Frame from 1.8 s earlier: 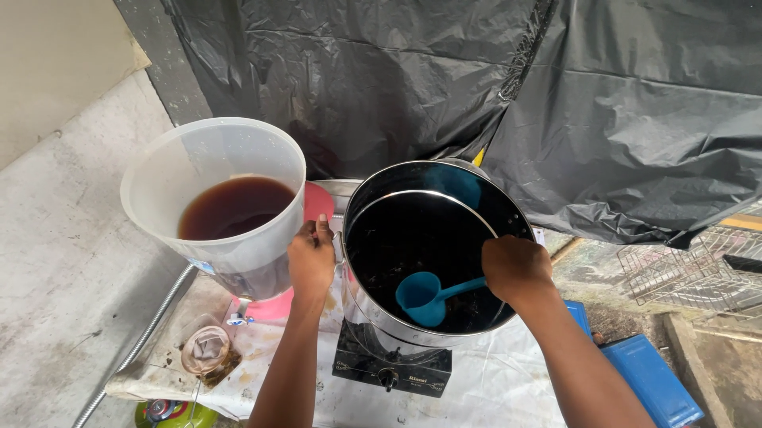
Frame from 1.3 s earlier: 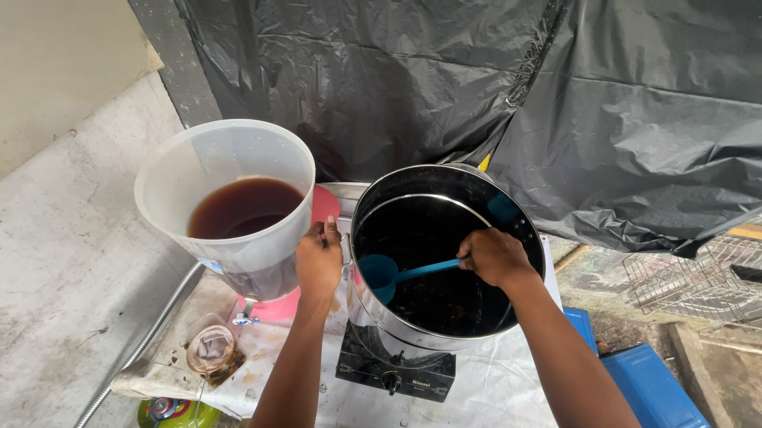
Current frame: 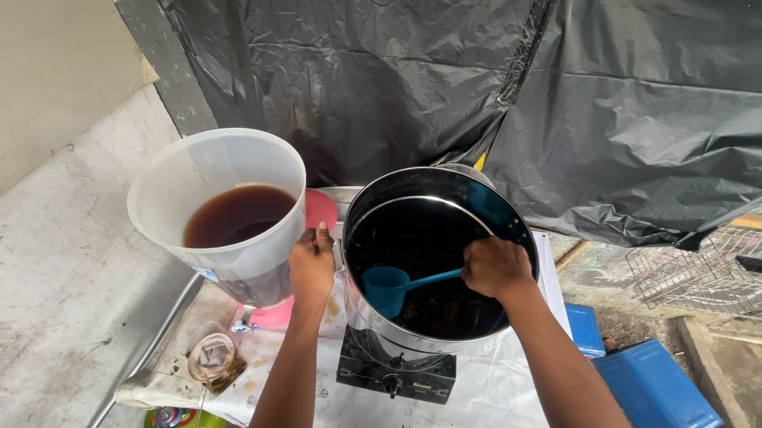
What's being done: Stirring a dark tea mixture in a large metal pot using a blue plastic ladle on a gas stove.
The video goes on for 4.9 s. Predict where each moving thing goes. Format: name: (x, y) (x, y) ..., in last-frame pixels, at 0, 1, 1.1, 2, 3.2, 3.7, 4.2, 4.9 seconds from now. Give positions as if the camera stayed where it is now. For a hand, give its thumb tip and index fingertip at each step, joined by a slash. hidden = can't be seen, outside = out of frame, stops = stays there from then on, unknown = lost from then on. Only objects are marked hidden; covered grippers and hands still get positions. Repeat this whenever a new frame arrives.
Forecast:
blue plastic ladle: (396, 288) (441, 259) (445, 263) (401, 260) (396, 277) (408, 252) (420, 252) (426, 288)
right hand: (471, 269)/(468, 269) (496, 258)/(496, 265) (495, 260)/(496, 267) (476, 255)/(470, 262) (475, 259)/(481, 262) (464, 257)/(481, 255) (486, 254)/(490, 260) (482, 264)/(486, 277)

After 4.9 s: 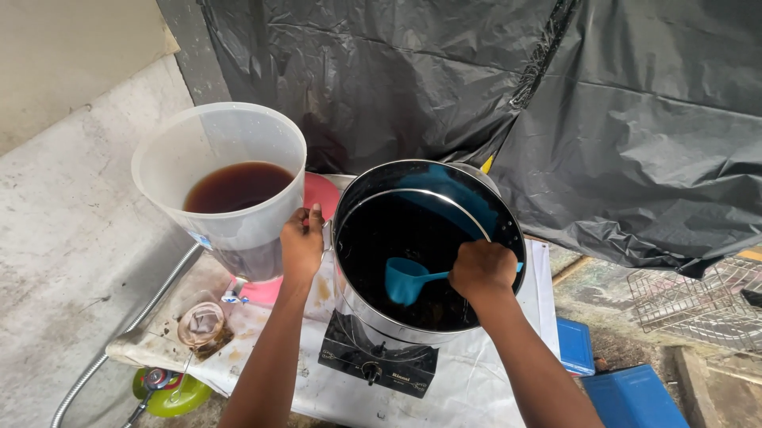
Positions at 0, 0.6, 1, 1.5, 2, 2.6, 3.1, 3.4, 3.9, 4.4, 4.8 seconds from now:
blue plastic ladle: (413, 279) (385, 266) (424, 257) (391, 271) (407, 250) (435, 278) (396, 290) (373, 269) (422, 256) (410, 290) (396, 251)
right hand: (471, 261)/(474, 275) (461, 260)/(464, 270) (477, 260)/(479, 268) (462, 263)/(463, 272) (470, 255)/(470, 265) (484, 264)/(481, 274) (455, 273)/(455, 279) (445, 266)/(441, 260) (477, 258)/(479, 265) (467, 266)/(470, 274) (469, 251)/(467, 258)

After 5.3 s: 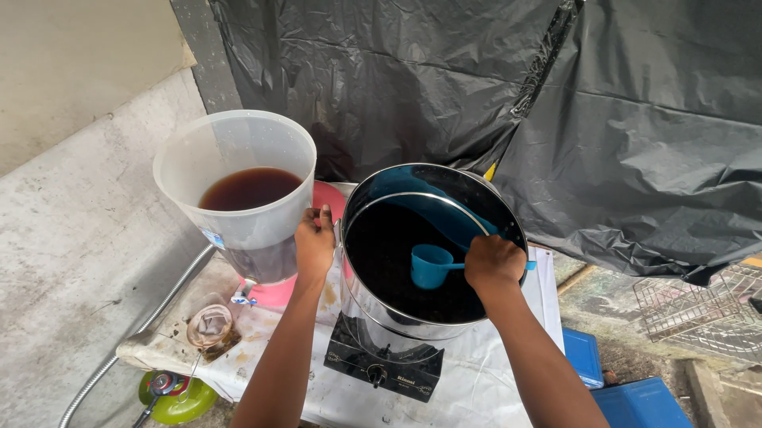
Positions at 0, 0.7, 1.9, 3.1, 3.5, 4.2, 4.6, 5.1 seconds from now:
blue plastic ladle: (437, 265) (388, 257) (393, 251) (390, 267) (411, 250) (434, 270) (395, 277) (400, 253)
right hand: (488, 257)/(485, 267) (453, 259)/(456, 263) (461, 253)/(463, 257) (461, 259)/(460, 261) (476, 252)/(472, 260) (482, 260)/(482, 269) (456, 266)/(455, 268) (465, 254)/(459, 250)

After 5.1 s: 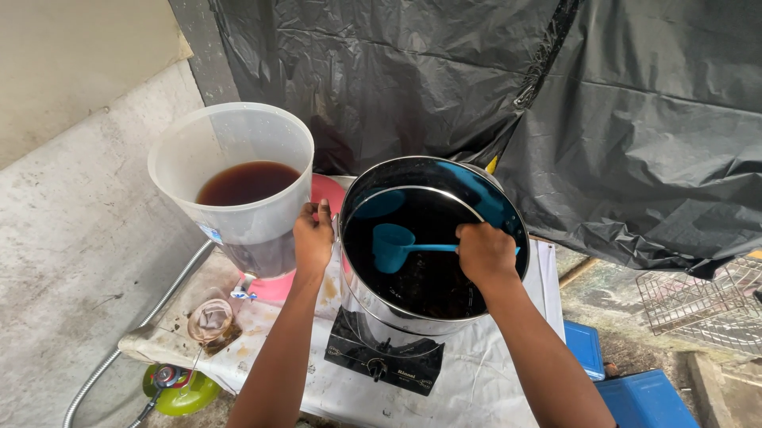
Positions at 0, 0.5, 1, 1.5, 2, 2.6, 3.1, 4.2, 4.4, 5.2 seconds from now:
blue plastic ladle: (400, 247) (428, 249) (420, 274) (383, 255) (430, 252) (407, 282) (381, 259) (420, 276) (404, 278) (424, 244)
right hand: (466, 248)/(460, 244) (483, 245)/(481, 255) (478, 255)/(476, 266) (455, 252)/(459, 257) (484, 248)/(486, 256) (468, 256)/(468, 264) (458, 252)/(459, 257) (476, 256)/(476, 266) (464, 267)/(462, 267) (481, 246)/(481, 252)

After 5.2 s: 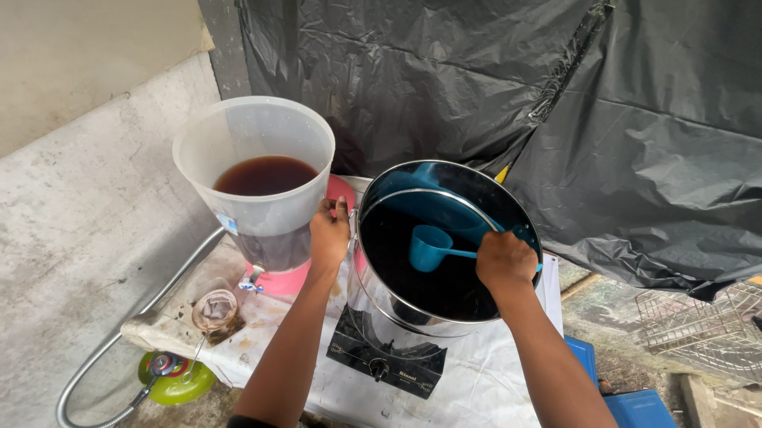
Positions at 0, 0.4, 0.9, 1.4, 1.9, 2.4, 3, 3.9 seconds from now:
blue plastic ladle: (436, 248) (445, 267) (401, 276) (420, 248) (442, 271) (431, 294) (401, 262) (451, 285)
right hand: (493, 254)/(492, 260) (498, 257)/(498, 266) (467, 268)/(467, 269) (483, 252)/(485, 258) (494, 258)/(490, 267) (482, 270)/(481, 283) (464, 255)/(463, 265) (484, 267)/(481, 274)

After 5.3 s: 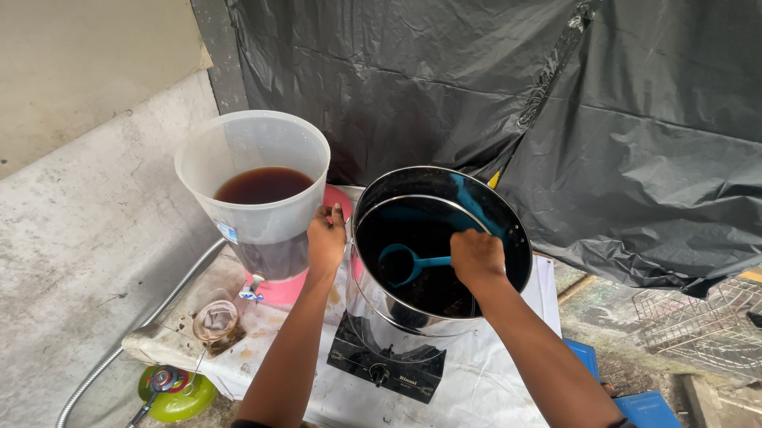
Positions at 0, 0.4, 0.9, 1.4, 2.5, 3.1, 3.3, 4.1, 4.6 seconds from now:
blue plastic ladle: (413, 264) (438, 266) (445, 282) (425, 284) (420, 261) (431, 281) (430, 284) (399, 273) (415, 261)
right hand: (471, 255)/(466, 263) (483, 264)/(477, 271) (480, 273)/(473, 281) (472, 274)/(466, 282) (477, 272)/(477, 279) (477, 272)/(477, 282) (475, 269)/(475, 280) (457, 266)/(453, 268) (472, 272)/(469, 278)

